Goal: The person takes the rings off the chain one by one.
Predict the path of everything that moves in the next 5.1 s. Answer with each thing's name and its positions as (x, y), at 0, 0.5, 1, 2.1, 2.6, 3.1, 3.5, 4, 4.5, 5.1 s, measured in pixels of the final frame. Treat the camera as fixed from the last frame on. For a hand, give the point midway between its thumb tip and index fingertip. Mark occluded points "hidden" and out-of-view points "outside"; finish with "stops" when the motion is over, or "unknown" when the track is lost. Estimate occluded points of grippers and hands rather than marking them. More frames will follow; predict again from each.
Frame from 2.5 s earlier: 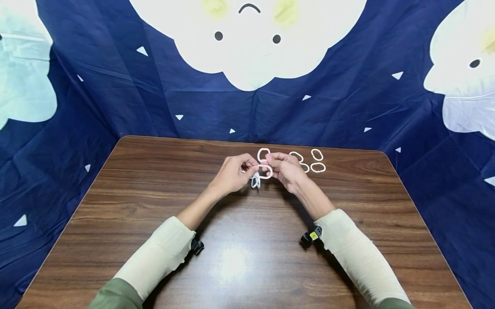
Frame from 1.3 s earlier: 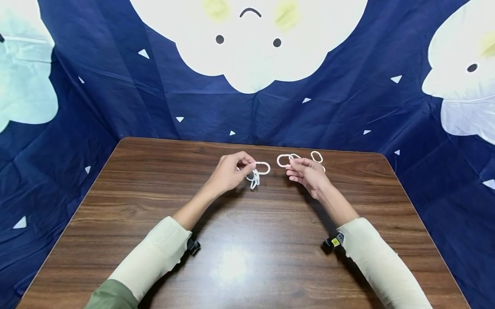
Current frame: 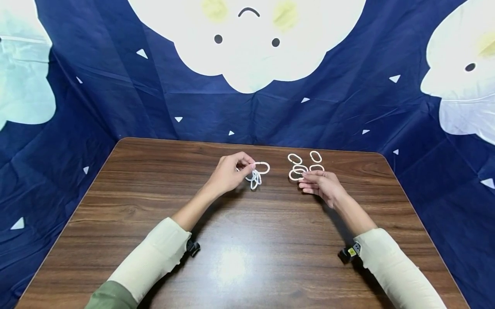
white oval plastic ring: (297, 174) (299, 180) (302, 181) (304, 183) (304, 183) hidden hidden hidden hidden hidden
right hand: (295, 176) (297, 180) (301, 181) (304, 179) (301, 177) (287, 176) (272, 175) (265, 172) (262, 170) (262, 169)

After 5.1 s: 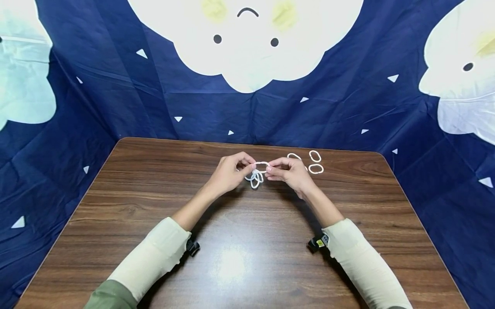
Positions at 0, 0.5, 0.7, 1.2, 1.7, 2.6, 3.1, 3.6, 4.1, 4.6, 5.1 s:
right hand: (261, 169) (262, 168) (262, 167) (263, 167) (262, 167) (264, 169) (263, 172) (262, 175) (263, 176) (264, 175) (269, 176)

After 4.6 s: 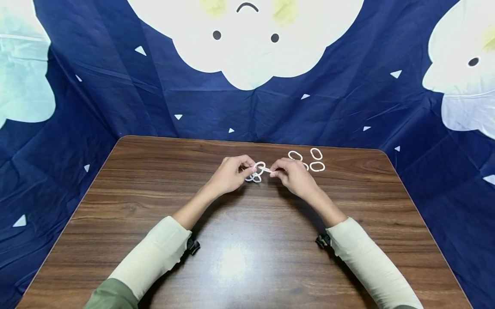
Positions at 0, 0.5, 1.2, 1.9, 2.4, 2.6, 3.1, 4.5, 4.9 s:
white oval plastic ring: (267, 170) (270, 171) (280, 175) stops
right hand: (265, 174) (270, 174) (278, 180) (282, 180) (282, 181) (279, 181) (273, 177) (256, 167) (257, 164)

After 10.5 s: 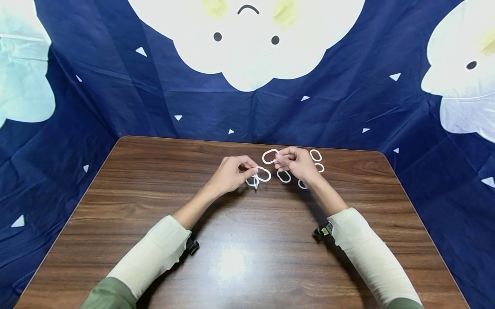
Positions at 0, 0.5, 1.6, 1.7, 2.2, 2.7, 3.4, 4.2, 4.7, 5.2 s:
white oval plastic ring: (271, 156) (275, 161) (279, 164) stops
right hand: (270, 156) (273, 161) (281, 164) (282, 164) (283, 167) (279, 171) (266, 174) (262, 176) stops

